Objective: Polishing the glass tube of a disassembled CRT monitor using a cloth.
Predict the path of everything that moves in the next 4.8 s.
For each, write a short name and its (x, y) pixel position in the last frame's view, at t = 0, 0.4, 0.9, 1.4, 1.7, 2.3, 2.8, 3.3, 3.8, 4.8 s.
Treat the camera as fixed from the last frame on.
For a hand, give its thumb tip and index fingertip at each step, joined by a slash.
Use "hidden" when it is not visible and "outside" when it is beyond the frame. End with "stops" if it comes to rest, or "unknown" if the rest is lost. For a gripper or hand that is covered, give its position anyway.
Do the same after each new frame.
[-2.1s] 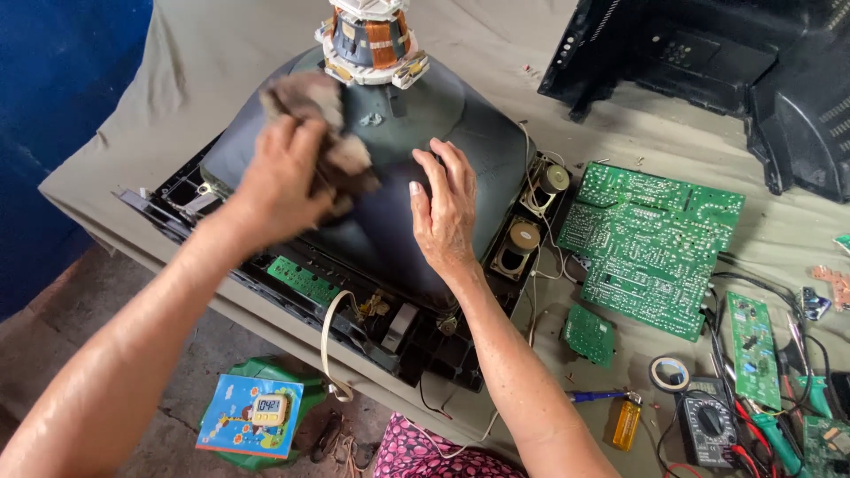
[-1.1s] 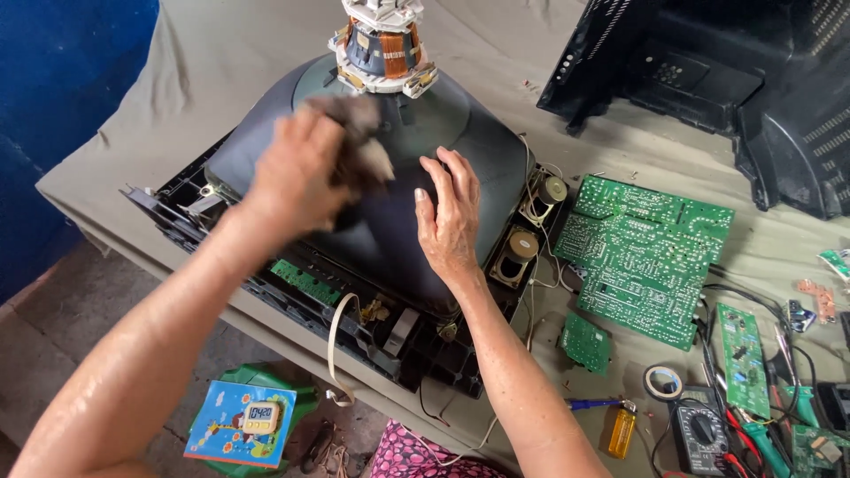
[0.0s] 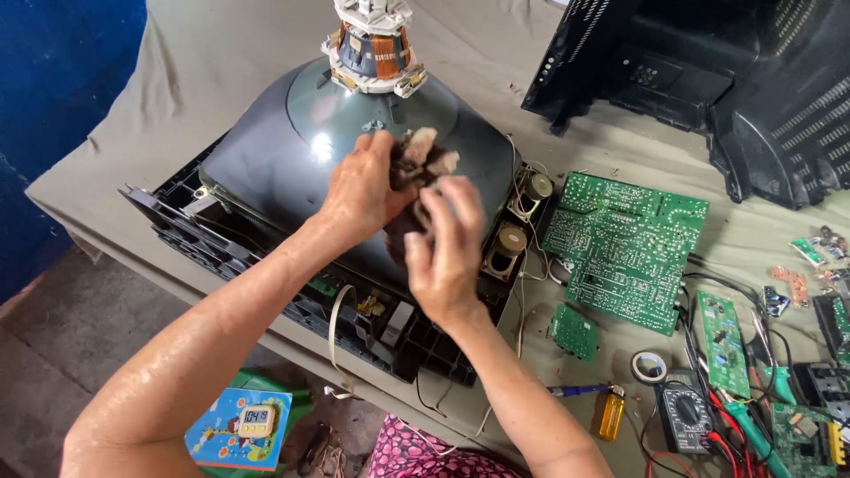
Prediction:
brown cloth rag: (417, 173) (399, 162) (398, 152) (455, 91) (470, 166) (368, 178) (483, 107) (430, 58) (449, 85) (489, 111)
left hand: (413, 195)/(389, 155) (321, 144)/(304, 110) (320, 101)/(290, 114) (322, 93)/(295, 109) (321, 92)/(297, 107) (324, 94)/(299, 102) (324, 94)/(299, 104) (321, 94)/(299, 105) (324, 94)/(300, 102) (323, 95)/(294, 107)
right hand: (412, 231)/(425, 192) (411, 205)/(406, 187) (394, 190)/(408, 171) (462, 98)/(471, 81) (470, 198)/(481, 176) (362, 226)/(358, 202) (490, 114)/(496, 106) (437, 74)/(424, 51) (465, 104)/(463, 82) (492, 127)/(500, 108)

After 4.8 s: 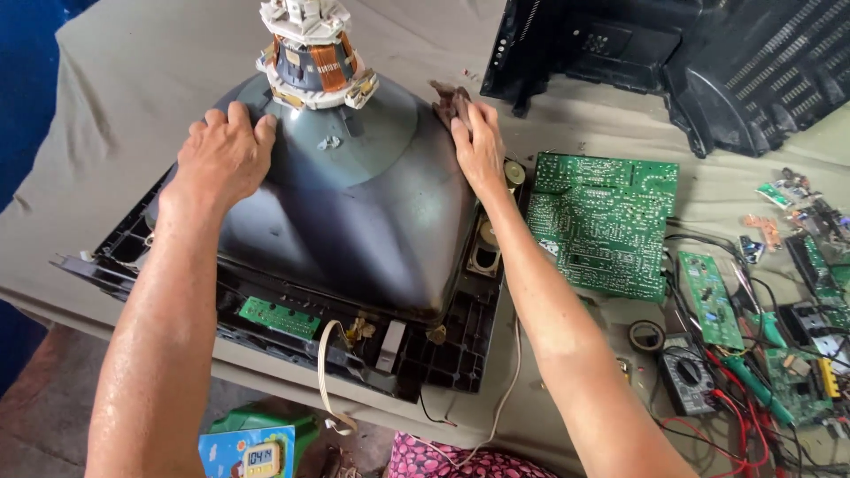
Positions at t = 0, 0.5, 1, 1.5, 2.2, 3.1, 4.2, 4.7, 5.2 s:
brown cloth rag: (452, 106) (420, 164) (402, 72) (448, 199) (414, 83) (383, 120) (334, 206) (279, 187) (270, 155)
left hand: (269, 117)/(239, 133) (268, 119)/(238, 134) (269, 119)/(244, 127) (269, 119)/(241, 132) (269, 118)/(245, 128) (265, 124)/(245, 124) (306, 216)/(280, 147) (287, 249)/(265, 172) (271, 199)/(281, 126)
right hand: (457, 123)/(461, 101) (419, 196)/(430, 165) (407, 77)/(409, 83) (446, 233)/(454, 214) (420, 95)/(420, 84) (377, 144)/(384, 104) (368, 242)/(355, 174) (426, 212)/(430, 162) (398, 214)/(396, 171)

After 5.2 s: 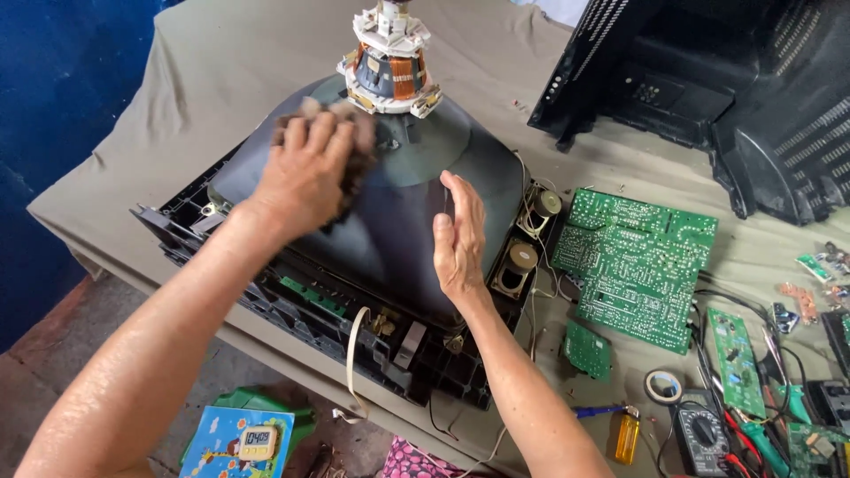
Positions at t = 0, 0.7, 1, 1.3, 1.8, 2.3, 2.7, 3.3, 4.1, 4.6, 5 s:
brown cloth rag: (335, 146) (300, 119) (257, 157) (300, 171) (327, 177) (348, 218) (453, 220) (466, 182) (491, 146) (466, 201) (477, 95)
left hand: (327, 185)/(349, 122) (290, 109)/(323, 79) (259, 145)/(254, 134) (319, 186)/(291, 148) (317, 194)/(316, 158) (359, 231)/(334, 199) (462, 216)/(436, 194) (347, 197)/(299, 127) (351, 207)/(306, 148) (348, 207)/(302, 146) (345, 202)/(300, 140)
right hand: (442, 216)/(445, 177) (429, 210)/(441, 178) (427, 209)/(440, 177) (429, 210)/(440, 178) (443, 209)/(447, 177) (468, 209)/(466, 177) (533, 247)/(537, 203) (467, 209)/(489, 181) (505, 158)/(516, 150) (456, 237)/(475, 205) (471, 103)/(483, 83)

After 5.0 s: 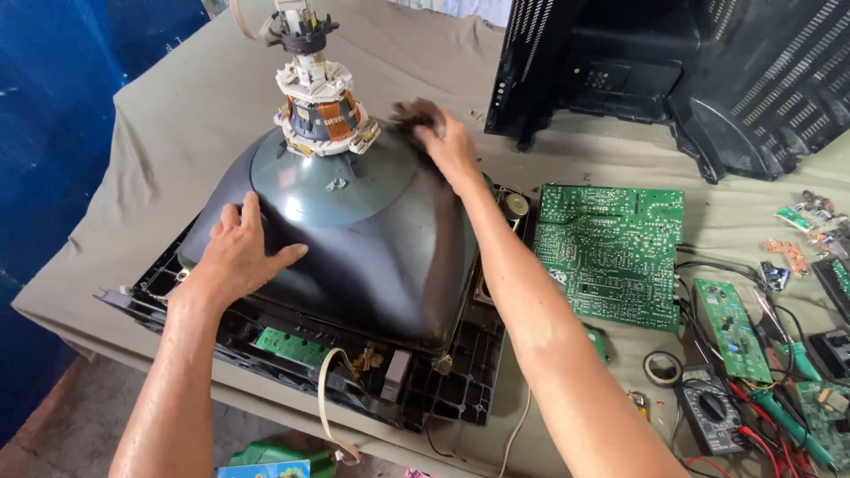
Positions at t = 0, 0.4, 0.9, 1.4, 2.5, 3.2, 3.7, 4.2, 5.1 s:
brown cloth rag: (417, 119) (454, 147) (412, 212) (434, 137) (429, 203) (329, 260) (397, 251) (293, 255) (252, 186)
left hand: (301, 248)/(249, 197) (302, 250)/(249, 196) (304, 250)/(252, 198) (302, 250)/(250, 196) (302, 252)/(248, 198) (293, 240)/(249, 201) (274, 226)/(248, 203) (331, 293)/(340, 229) (229, 208)/(244, 148)
right hand: (412, 128)/(421, 107) (457, 156)/(481, 141) (413, 254)/(424, 220) (433, 151)/(458, 131) (430, 227)/(458, 199) (317, 311)/(312, 290) (398, 297)/(414, 251) (356, 291)/(346, 233) (400, 249)/(394, 214)

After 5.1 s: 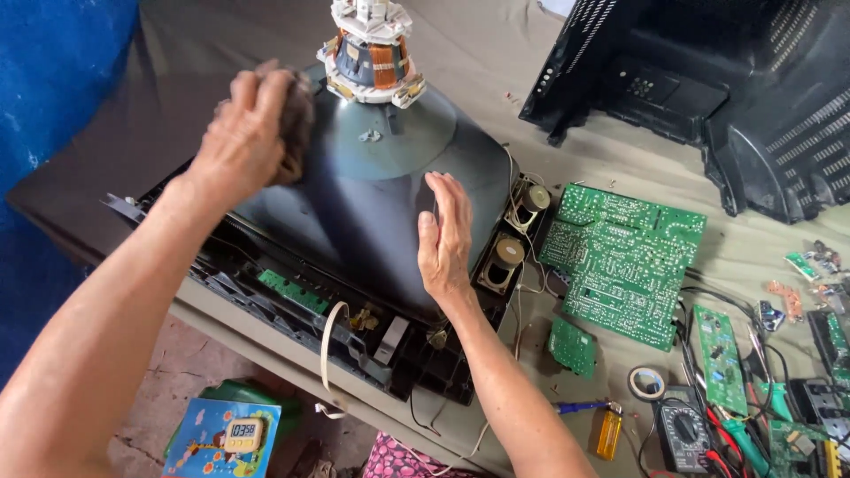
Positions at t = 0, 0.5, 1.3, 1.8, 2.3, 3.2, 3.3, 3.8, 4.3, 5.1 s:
brown cloth rag: (286, 119) (309, 135) (297, 74) (237, 147) (318, 173) (281, 150) (320, 166) (303, 126) (282, 146) (394, 173)
left hand: (258, 138)/(285, 77) (318, 158)/(344, 117) (274, 78)/(302, 69) (259, 150)/(234, 142) (340, 218)/(343, 166) (310, 168)/(295, 134) (349, 184)/(346, 153) (324, 150)/(322, 98) (294, 171)/(289, 125) (409, 189)/(415, 167)
right hand: (429, 216)/(428, 179) (424, 210)/(420, 184) (421, 208)/(419, 185) (424, 210)/(422, 185) (415, 214)/(417, 190) (415, 211)/(417, 189) (416, 212)/(417, 190) (423, 214)/(421, 190) (421, 211)/(420, 188) (465, 222)/(477, 180)

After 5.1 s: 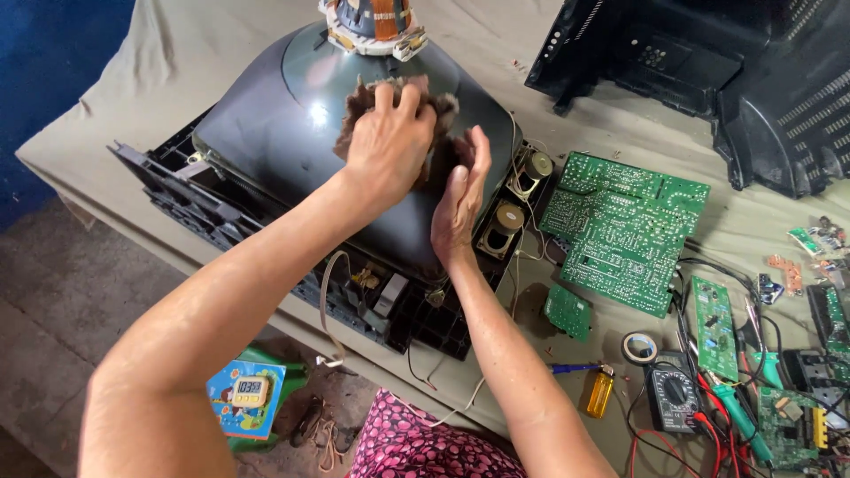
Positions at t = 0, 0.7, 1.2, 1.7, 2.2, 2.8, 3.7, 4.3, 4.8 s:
brown cloth rag: (396, 126) (400, 147) (311, 153) (435, 97) (418, 174) (398, 139) (458, 145) (437, 52) (481, 69)
left hand: (411, 143)/(417, 121) (362, 170)/(346, 146) (283, 101)/(261, 92) (301, 67)/(271, 78) (301, 70)/(271, 74) (300, 70)/(269, 78) (308, 66)/(273, 68) (313, 64)/(274, 60) (315, 62)/(277, 55)
right hand: (464, 171)/(477, 132) (396, 189)/(392, 158) (325, 191)/(298, 178) (456, 123)/(449, 73) (395, 222)/(405, 191) (388, 176)/(391, 156) (450, 177)/(460, 157) (438, 51)/(434, 30) (487, 64)/(488, 80)

